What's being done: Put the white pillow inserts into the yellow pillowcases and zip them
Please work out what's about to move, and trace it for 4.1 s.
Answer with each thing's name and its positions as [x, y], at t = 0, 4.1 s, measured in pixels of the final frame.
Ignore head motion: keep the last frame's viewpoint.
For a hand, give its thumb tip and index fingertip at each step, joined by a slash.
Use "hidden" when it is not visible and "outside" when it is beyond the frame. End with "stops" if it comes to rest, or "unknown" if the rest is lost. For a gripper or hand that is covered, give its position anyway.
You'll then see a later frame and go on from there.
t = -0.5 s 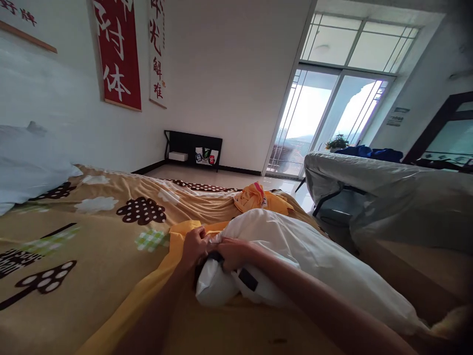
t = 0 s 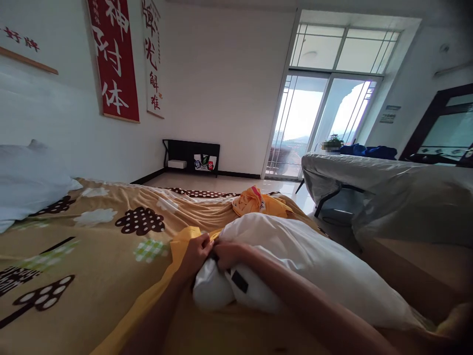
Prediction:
white pillow insert: [303, 261] [313, 287]
yellow pillowcase: [174, 281] [198, 353]
right hand: [220, 275]/[212, 264] outside

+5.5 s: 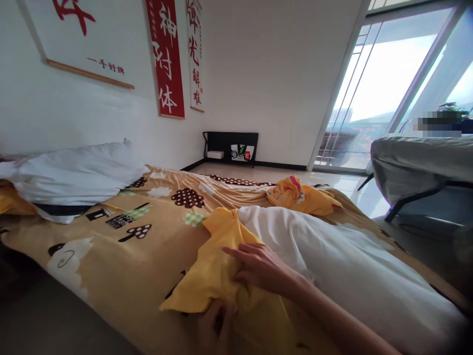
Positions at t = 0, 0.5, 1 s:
left hand: [230, 303]/[226, 326] [231, 298]/[229, 320] [180, 286]/[179, 298]
right hand: [238, 274]/[224, 255] [218, 265]/[220, 267] [244, 316]/[246, 313]

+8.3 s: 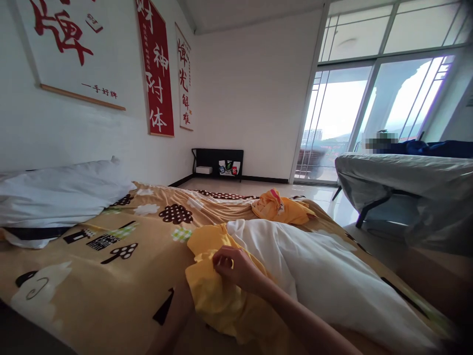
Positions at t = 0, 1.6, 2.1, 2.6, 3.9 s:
yellow pillowcase: [225, 286] [228, 285] [225, 290] [235, 281] [228, 274]
left hand: [210, 275]/[209, 280] [189, 254]/[195, 262] [184, 263]/[178, 267] [196, 268]/[192, 267] unknown
right hand: [217, 269]/[212, 267] [288, 309]/[295, 309] [287, 310]/[277, 294] [289, 300]/[286, 307] [220, 303]/[222, 295]

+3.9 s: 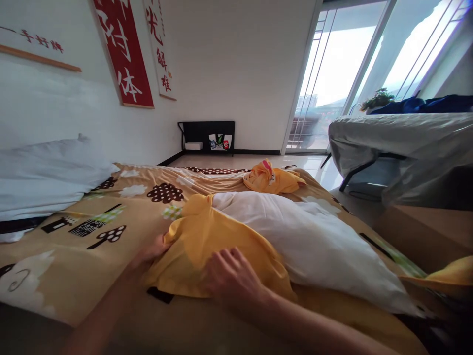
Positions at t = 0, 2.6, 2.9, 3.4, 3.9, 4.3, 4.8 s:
white pillow insert: [307, 242] [323, 290] [294, 259] [334, 255] [330, 249] [335, 256] [329, 257]
yellow pillowcase: [218, 247] [191, 274] [193, 273] [191, 267] [190, 264] [198, 258] [197, 257]

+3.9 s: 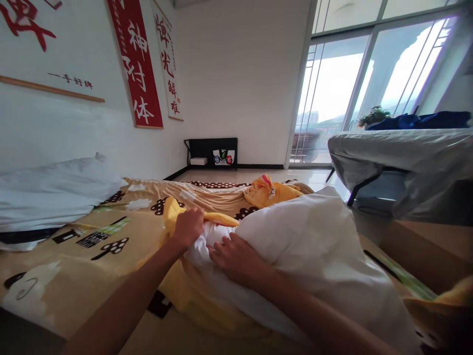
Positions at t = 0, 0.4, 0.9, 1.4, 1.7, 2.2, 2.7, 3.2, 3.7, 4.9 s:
white pillow insert: [299, 256] [304, 261] [300, 262] [300, 265] [289, 270] [294, 263] [286, 271] [284, 275] [283, 277] [288, 282]
yellow pillowcase: [185, 276] [192, 269] [191, 269] [187, 257] [183, 254] [194, 252] [200, 245] [196, 235] [185, 237] [180, 250]
left hand: [200, 219]/[202, 218] [220, 223]/[221, 223] [198, 225]/[205, 215] unknown
right hand: [217, 257]/[213, 252] [217, 245]/[215, 240] [224, 229]/[222, 229] [225, 235]/[226, 233] [233, 241]/[229, 237] [225, 232]/[229, 231] [241, 204]/[244, 215] [243, 174]/[249, 188] [245, 207]/[265, 209] [186, 196]/[192, 187]

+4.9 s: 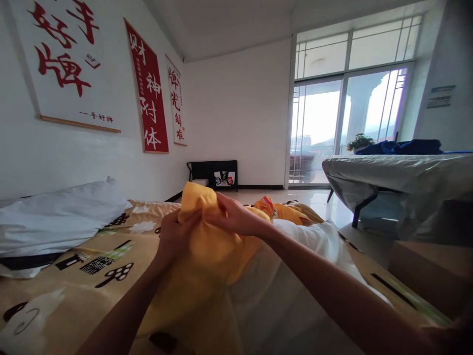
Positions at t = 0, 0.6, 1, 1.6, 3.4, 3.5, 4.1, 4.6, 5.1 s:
white pillow insert: [296, 291] [293, 291] [294, 289] [295, 292] [279, 279] [279, 278] [277, 269] [278, 274] [286, 287]
yellow pillowcase: [200, 266] [201, 267] [202, 264] [201, 263] [183, 246] [183, 246] [195, 246] [195, 257] [198, 256]
left hand: [200, 212]/[193, 224] [189, 221]/[184, 227] [185, 233]/[180, 238] [202, 213]/[196, 217] [169, 200]/[161, 206] [168, 201]/[160, 206] [225, 225]/[229, 223] [210, 220]/[213, 220] [223, 230]/[223, 232]
right hand: [205, 217]/[208, 210] [214, 210]/[218, 217] [225, 209]/[225, 215] [225, 224]/[233, 221] [267, 205]/[275, 210] [268, 203]/[275, 209] [264, 204]/[265, 207] [261, 212]/[258, 205] [268, 265]/[262, 231]

